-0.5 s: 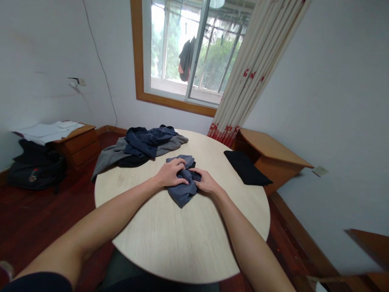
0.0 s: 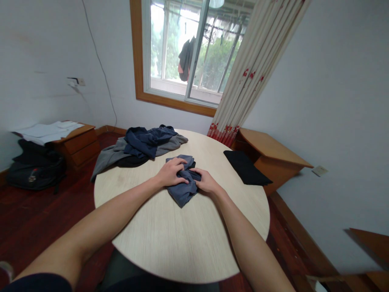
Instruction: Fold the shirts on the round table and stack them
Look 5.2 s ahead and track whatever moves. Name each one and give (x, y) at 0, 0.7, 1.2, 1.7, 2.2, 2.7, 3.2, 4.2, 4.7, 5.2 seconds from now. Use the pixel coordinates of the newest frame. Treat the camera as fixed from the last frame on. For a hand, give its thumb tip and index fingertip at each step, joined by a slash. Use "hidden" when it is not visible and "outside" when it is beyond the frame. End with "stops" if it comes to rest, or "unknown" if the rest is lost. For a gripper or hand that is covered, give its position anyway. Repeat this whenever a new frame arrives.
gray-blue polo shirt: (184, 183) (190, 173) (189, 190) (188, 189) (190, 187) (188, 185) (190, 189) (191, 190) (195, 171) (194, 169)
left hand: (189, 182)/(182, 176) (184, 166)/(180, 164) (184, 167)/(176, 176) (177, 171)/(177, 164) (174, 169)/(173, 169) (156, 141)/(158, 150) (178, 161)/(171, 166) (179, 173)/(179, 168) (162, 151)/(163, 150) (155, 144)/(156, 143)
right hand: (192, 182)/(187, 171) (202, 169)/(202, 165) (214, 168)/(215, 164) (210, 172)/(213, 170) (215, 167)/(215, 168) (225, 159)/(219, 164) (205, 169)/(207, 163) (205, 179)/(202, 169) (227, 162)/(230, 160) (233, 158)/(237, 159)

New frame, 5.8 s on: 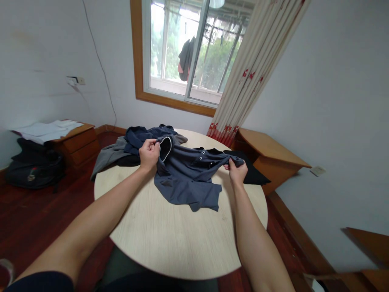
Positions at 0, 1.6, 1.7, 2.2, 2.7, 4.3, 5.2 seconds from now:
gray-blue polo shirt: (191, 174) (187, 201) (187, 199) (206, 181) (192, 164) (196, 174) (193, 174)
left hand: (159, 144)/(158, 144) (180, 185)/(186, 185) (184, 176)/(186, 179) (188, 189)/(193, 182) (157, 146)/(158, 142) (174, 172)/(177, 166) (174, 169)/(177, 167)
right hand: (228, 157)/(232, 160) (190, 183)/(188, 163) (196, 180)/(193, 166) (223, 162)/(223, 164) (225, 163)/(225, 164) unknown

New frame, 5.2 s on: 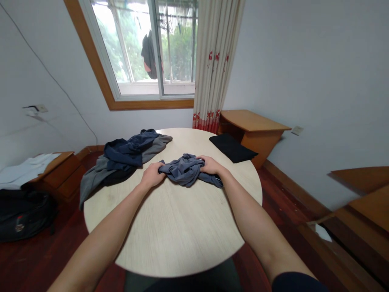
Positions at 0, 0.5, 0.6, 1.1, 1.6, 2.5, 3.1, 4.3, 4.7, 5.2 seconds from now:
gray-blue polo shirt: (185, 170) (158, 135) (140, 119) (138, 139) (132, 140) stops
black trousers: (232, 148) (232, 148) (232, 148) (232, 148) (232, 145) (187, 164) (187, 166) (183, 168) (175, 167) (173, 168)
right hand: (200, 170)/(194, 159) (179, 147)/(173, 142) (168, 129)/(165, 122) (183, 137)/(184, 133) (223, 153)/(230, 150) (205, 156)/(200, 153) (202, 163)/(199, 153) (204, 157)/(203, 150) (195, 163)/(194, 155) (223, 147)/(222, 146)

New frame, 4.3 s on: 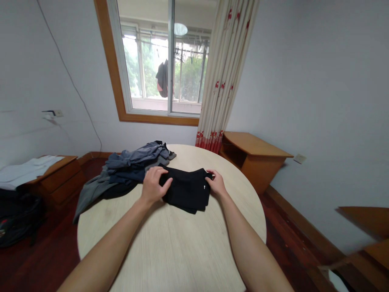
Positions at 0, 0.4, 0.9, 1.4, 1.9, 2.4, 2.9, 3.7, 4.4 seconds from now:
black trousers: (185, 189) (177, 186) (175, 188) (183, 194) (183, 194) (181, 189) (179, 192) (185, 182) (138, 114)
left hand: (170, 178)/(168, 175) (188, 204)/(189, 198) (122, 160)/(119, 160) (178, 199)/(178, 183) (177, 193)/(174, 192) (162, 174)/(161, 175) (163, 175)/(162, 176) (169, 196)/(166, 182) (118, 133)/(112, 125)
right hand: (207, 178)/(206, 171) (197, 183)/(196, 174) (225, 170)/(225, 169) (204, 181)/(208, 172) (208, 179)/(208, 174) (216, 173)/(217, 167) (191, 208)/(188, 180) (214, 176)/(212, 171) (169, 125)/(168, 116)

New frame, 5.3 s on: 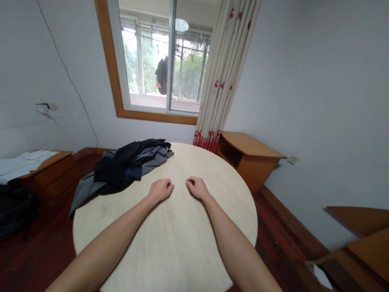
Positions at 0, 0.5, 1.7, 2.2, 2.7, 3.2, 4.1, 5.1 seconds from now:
black trousers: (126, 160) (126, 160) (126, 160) (126, 160) (129, 152) (169, 170) (176, 194) (187, 216)
left hand: (173, 184)/(171, 188) (172, 186)/(170, 189) (172, 188)/(170, 191) (143, 167)/(145, 170) (123, 160)/(123, 160) (178, 179)/(176, 181) (177, 193)/(179, 185) (174, 190)/(174, 181)
right hand: (187, 183)/(185, 183) (185, 186)/(183, 187) (185, 187)/(184, 187) (185, 187)/(184, 188) (185, 187)/(184, 188) (187, 178)/(183, 181) (175, 197)/(171, 187) (188, 185)/(188, 177)

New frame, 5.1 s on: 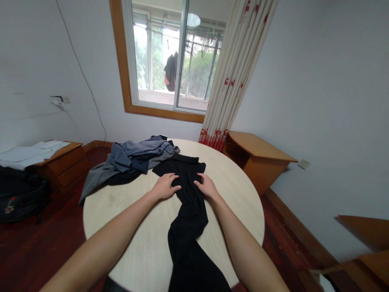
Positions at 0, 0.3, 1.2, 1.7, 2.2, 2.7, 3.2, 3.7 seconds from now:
black trousers: (191, 213) (191, 214) (194, 222) (194, 224) (192, 227) (194, 219) (192, 221) (192, 223)
left hand: (180, 186)/(179, 177) (182, 182)/(182, 175) (181, 181)/(181, 175) (176, 186)/(184, 185) (175, 191)/(183, 190) (176, 169)/(177, 171) (162, 168)/(161, 164) (187, 206)/(189, 191)
right hand: (194, 182)/(194, 175) (199, 179)/(199, 172) (197, 177)/(196, 174) (183, 191)/(181, 173) (179, 188)/(179, 180) (215, 165)/(210, 169) (203, 179)/(204, 177) unknown

